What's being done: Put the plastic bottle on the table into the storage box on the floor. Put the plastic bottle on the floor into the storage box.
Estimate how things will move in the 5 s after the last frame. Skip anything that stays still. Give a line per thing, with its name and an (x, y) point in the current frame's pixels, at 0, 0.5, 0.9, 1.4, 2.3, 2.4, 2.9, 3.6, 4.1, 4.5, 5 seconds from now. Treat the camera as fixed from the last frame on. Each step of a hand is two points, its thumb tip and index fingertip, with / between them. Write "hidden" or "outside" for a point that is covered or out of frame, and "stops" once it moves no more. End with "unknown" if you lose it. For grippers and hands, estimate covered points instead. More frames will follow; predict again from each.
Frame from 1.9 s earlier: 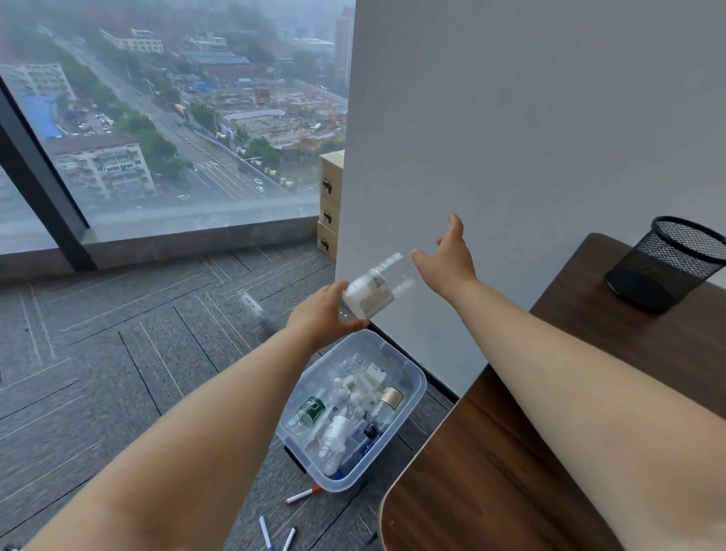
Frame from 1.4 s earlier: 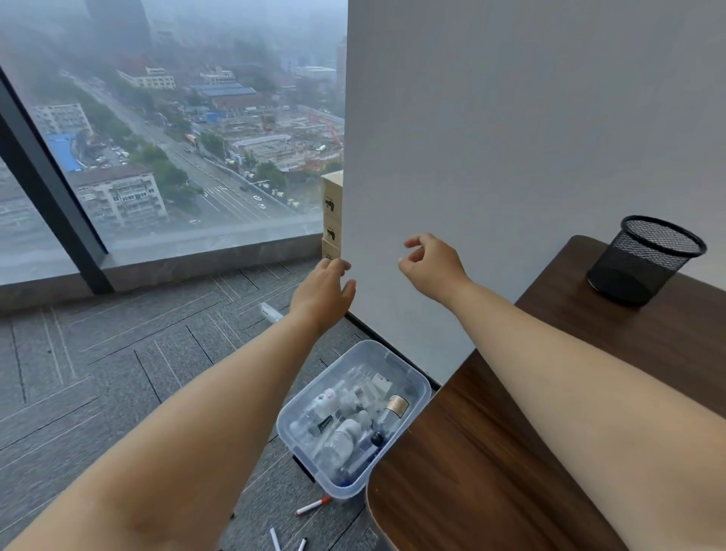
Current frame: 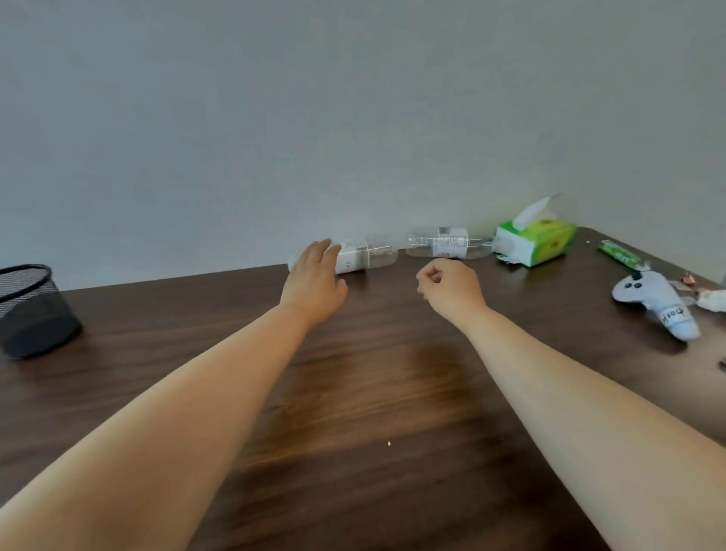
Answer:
clear bottle with grey and white label: (349, 258) (345, 256) (342, 239) (331, 216) outside outside outside outside outside stops
clear bottle with white, red and green label: (449, 242) (449, 242) (449, 242) (446, 248) outside outside outside outside stops
left hand: (338, 275)/(335, 241) (350, 277)/(338, 236) (348, 257)/(322, 227) (343, 235)/(317, 192) outside outside unknown
right hand: (422, 276)/(417, 281) (435, 264)/(428, 261) (422, 251)/(427, 235) (437, 261)/(434, 222) outside outside outside outside outside unknown

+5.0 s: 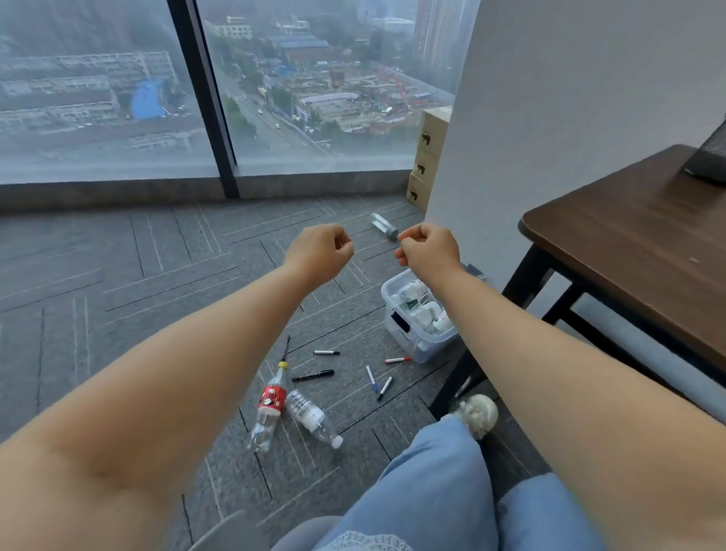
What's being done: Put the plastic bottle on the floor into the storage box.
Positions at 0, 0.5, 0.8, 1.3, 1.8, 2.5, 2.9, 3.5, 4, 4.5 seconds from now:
red-label cola bottle with yellow cap: (270, 407) (270, 407) (270, 407) (270, 407) (270, 407) (269, 399) (271, 400) (285, 347) (336, 306) (394, 275)
clear bottle with white label: (312, 418) (312, 418) (312, 418) (312, 418) (312, 418) (307, 414) (316, 367) (335, 328) (424, 277) (429, 278)
left hand: (351, 241)/(349, 249) (240, 281)/(242, 289) (160, 305)/(163, 313) (186, 351)/(188, 358) (227, 372)/(226, 378) (260, 398)/(254, 392) (276, 402)/(254, 387) (295, 356)/(270, 350) (346, 316)/(323, 307) (399, 284)/(383, 274)
right hand: (410, 241)/(399, 242) (319, 279)/(304, 281) (262, 291)/(245, 299) (240, 327)/(228, 329) (280, 355)/(274, 356) (304, 430)/(321, 401) (306, 375)/(323, 365) (330, 327)/(344, 323) (413, 272)/(431, 287) (429, 316)/(431, 311)

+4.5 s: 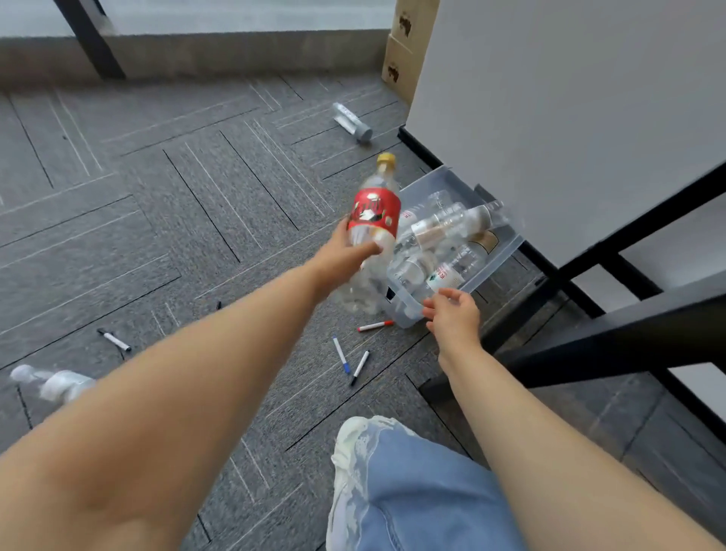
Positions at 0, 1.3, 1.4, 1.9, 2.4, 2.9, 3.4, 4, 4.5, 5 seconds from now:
red-label cola bottle with yellow cap: (372, 227) (394, 252) stops
clear bottle with white barcode label: outside outside outside outside outside outside outside outside (184, 258) (259, 176)
clear bottle with white and grey label: (59, 385) (59, 385) (59, 385) (59, 385) (59, 385) (71, 383) (73, 349) (164, 227) (339, 275) (406, 268)
left hand: (384, 248)/(352, 222) outside outside outside outside outside (25, 481)/outside outside (201, 254)/(174, 247) (278, 168)/(250, 183)
right hand: (436, 300)/(438, 291) (90, 322)/(56, 327) outside outside (39, 407)/(55, 386) (80, 416)/(100, 368) (58, 378)/(93, 350) (107, 256)/(170, 244) (324, 303)/(355, 297) (399, 247)/(396, 273)

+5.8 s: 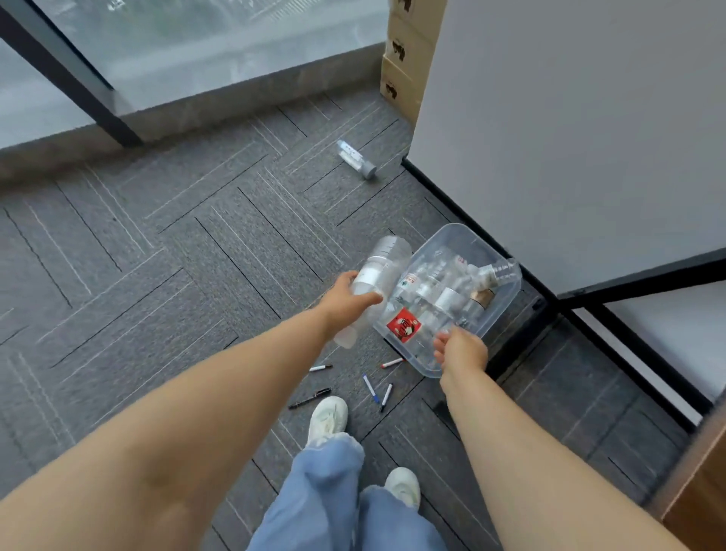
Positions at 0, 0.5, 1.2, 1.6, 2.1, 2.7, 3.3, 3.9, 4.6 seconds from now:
clear bottle with white barcode label: (373, 284) (431, 253) (418, 268) stops
clear bottle with wide grey cap: (356, 160) (356, 160) (356, 160) (356, 160) (356, 160) (356, 160) (356, 160) (352, 169) (392, 234)
left hand: (384, 297)/(359, 274) (458, 268)/(420, 256) (398, 290)/(392, 292) (276, 254)/(280, 258) (202, 195)/(203, 201) (281, 182)/(282, 185) (317, 166)/(320, 166) (309, 173)/(311, 174) (282, 232)/(285, 234)
right hand: (452, 339)/(445, 331) (515, 287)/(507, 283) (488, 285)/(481, 287) (346, 261)/(342, 262) (275, 203)/(273, 205) (323, 185)/(321, 186) (351, 166)/(355, 160) (346, 186)/(362, 176) (378, 220)/(389, 231)

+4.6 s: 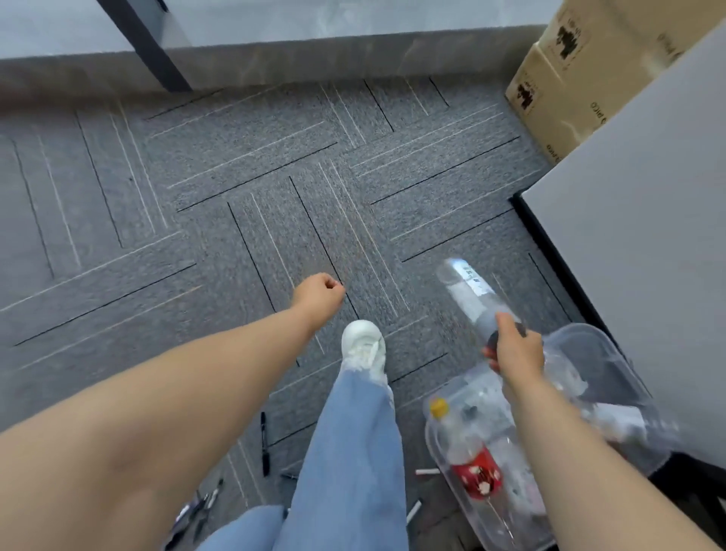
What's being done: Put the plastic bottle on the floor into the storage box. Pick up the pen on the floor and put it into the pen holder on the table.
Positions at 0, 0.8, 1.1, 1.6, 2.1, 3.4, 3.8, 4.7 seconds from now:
clear bottle with wide grey cap: (480, 301) (623, 420) (567, 368) (567, 368) hidden hidden hidden hidden
white marker with blue cap: (392, 514) (392, 514) (392, 514) (392, 514) (392, 514) (388, 488) (415, 482) (398, 494)
white marker with black cap: (409, 528) (409, 528) (409, 528) (409, 528) hidden (397, 483) hidden hidden
white marker with red cap: (428, 471) (428, 471) (428, 471) (428, 471) (428, 471) (428, 471) (438, 476) (400, 489)
black marker: (307, 496) (307, 496) (307, 496) (307, 496) (307, 496) (321, 487) (332, 454) (310, 487)
white marker with black cap: (328, 453) (328, 453) (328, 453) (328, 453) (328, 453) (328, 453) (339, 454) (305, 491)
left hand: (338, 289)/(343, 297) (456, 505)/(460, 516) outside outside outside (302, 489)/(315, 481) (323, 458)/(333, 434) (308, 490)/(298, 491)
right hand: (496, 315)/(502, 331) outside outside outside outside (385, 490)/(399, 485) (418, 486)/(421, 478) (398, 496)/(406, 490)

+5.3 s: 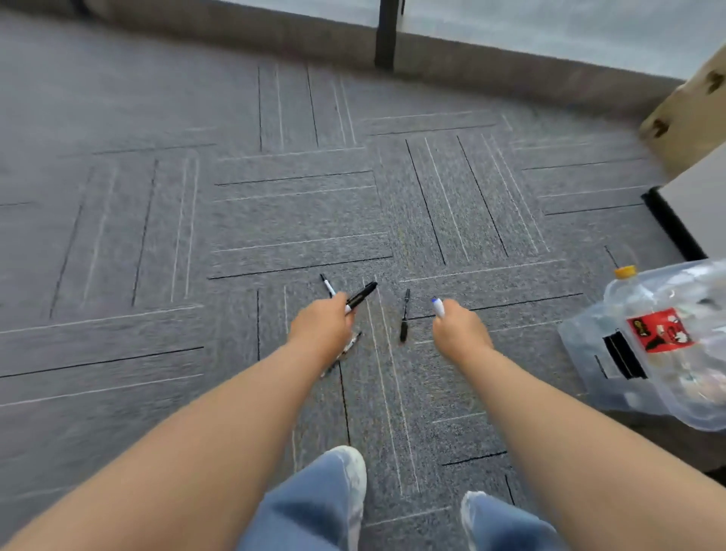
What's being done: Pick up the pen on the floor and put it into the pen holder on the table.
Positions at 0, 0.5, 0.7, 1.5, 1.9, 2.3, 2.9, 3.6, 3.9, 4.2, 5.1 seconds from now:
white marker with blue cap: (439, 308) (421, 311) (410, 312) (398, 323) (404, 307) (396, 320) (343, 359) (365, 315) (360, 304) (337, 286) (330, 284)
white marker with red cap: hidden hidden hidden hidden (402, 302) (394, 314) hidden hidden (355, 306) (350, 306) (332, 307)
black marker: (360, 296) (305, 299) (316, 314) (316, 337) (318, 335) (315, 342) (301, 329) (328, 346) (306, 321) (259, 299) (242, 266)
white marker with black cap: hidden hidden hidden (306, 342) (310, 340) (305, 339) (297, 338) (320, 354) (304, 331) (266, 311) (245, 278)
black marker: (405, 315) (405, 315) (405, 315) (405, 303) (397, 303) (390, 317) (335, 361) (357, 306) (354, 295) (329, 276) (322, 277)
white marker with blue cap: (312, 352) (312, 352) (312, 352) (312, 352) (320, 351) (313, 349) hidden hidden (301, 324) (255, 306) hidden
black gel pen: (322, 357) (322, 357) (322, 357) (322, 357) (322, 357) (322, 357) (322, 357) (331, 350) (309, 317) (262, 298) (250, 264)
clear grey gel pen: (343, 352) (343, 352) (343, 352) (343, 352) (343, 352) (343, 352) (342, 354) (355, 307) (351, 297) (326, 279) (316, 278)
left hand: (350, 303)/(338, 309) (291, 310)/(286, 321) (302, 321)/(298, 328) (306, 342)/(304, 344) (319, 349)/(308, 343) (306, 353)/(304, 351) (295, 340)/(290, 334) (324, 363)/(315, 351) (304, 334)/(296, 331) (268, 315)/(262, 309) (258, 272)/(255, 287)
right hand: (443, 315)/(444, 314) (421, 321)/(423, 327) (407, 315)/(408, 323) (395, 325)/(397, 311) (404, 319)/(408, 309) (393, 329)/(400, 325) (349, 351)/(338, 348) (355, 314)/(363, 318) (353, 306)/(358, 308) (332, 291)/(336, 289) (313, 293)/(315, 294)

